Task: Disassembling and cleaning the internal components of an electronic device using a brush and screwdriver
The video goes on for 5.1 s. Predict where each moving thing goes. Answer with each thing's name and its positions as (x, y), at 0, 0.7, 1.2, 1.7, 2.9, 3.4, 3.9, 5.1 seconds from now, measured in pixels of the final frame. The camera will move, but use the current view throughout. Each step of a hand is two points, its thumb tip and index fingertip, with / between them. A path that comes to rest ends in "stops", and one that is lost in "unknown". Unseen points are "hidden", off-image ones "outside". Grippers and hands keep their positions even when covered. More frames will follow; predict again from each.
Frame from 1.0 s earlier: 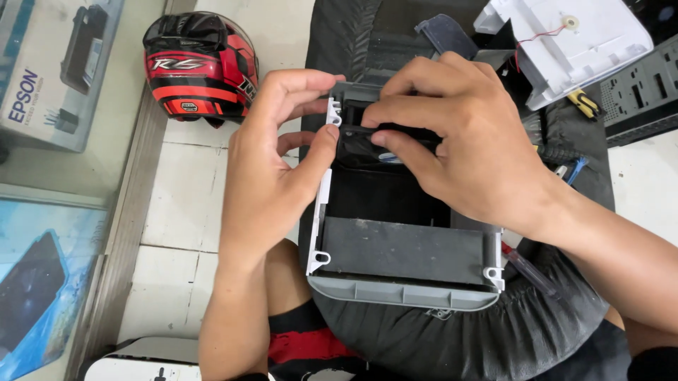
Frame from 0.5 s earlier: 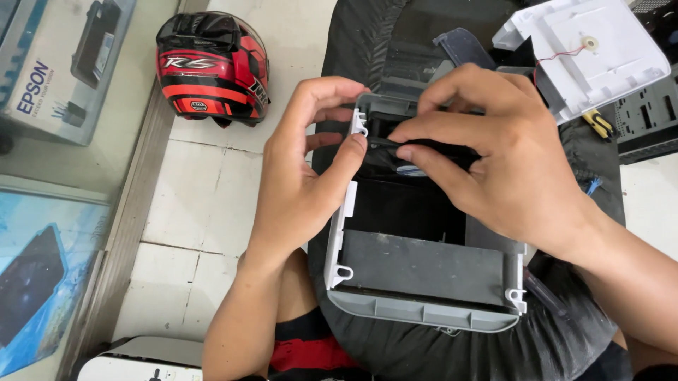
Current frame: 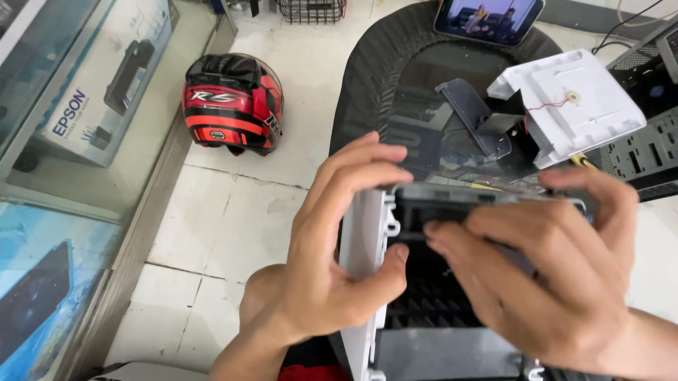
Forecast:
gray and white air cooler housing with grille and fan: (456, 291) (509, 319) (515, 346) (463, 277) (434, 240) (442, 262) (439, 266) (434, 238)
left hand: (399, 251)/(406, 183) outside/(427, 252) outside/(425, 303) (424, 353)/(387, 226) (353, 238)/(367, 178) (364, 281)/(376, 202) (365, 283)/(375, 203) (374, 197)/(374, 165)

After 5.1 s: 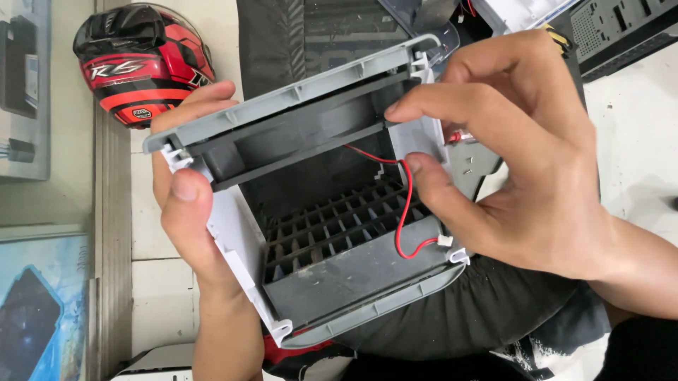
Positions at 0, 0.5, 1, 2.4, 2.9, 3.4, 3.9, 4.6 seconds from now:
gray and white air cooler housing with grille and fan: (323, 196) (325, 204) (327, 246) (279, 252) (290, 236) (301, 227) (313, 251) (304, 280)
left hand: (195, 172)/(231, 117) (188, 195)/(234, 124) (178, 339)/(218, 165) (135, 336)/(201, 164) (190, 318)/(200, 155) (196, 311)/(215, 152) (203, 380)/(215, 206) outside/(209, 275)
right hand: (421, 134)/(403, 109) (391, 150)/(411, 121) (383, 215)/(390, 173) (235, 379)/(259, 250) (266, 218)/(254, 228) (278, 228)/(247, 239) (335, 304)/(281, 302) (365, 353)/(322, 347)

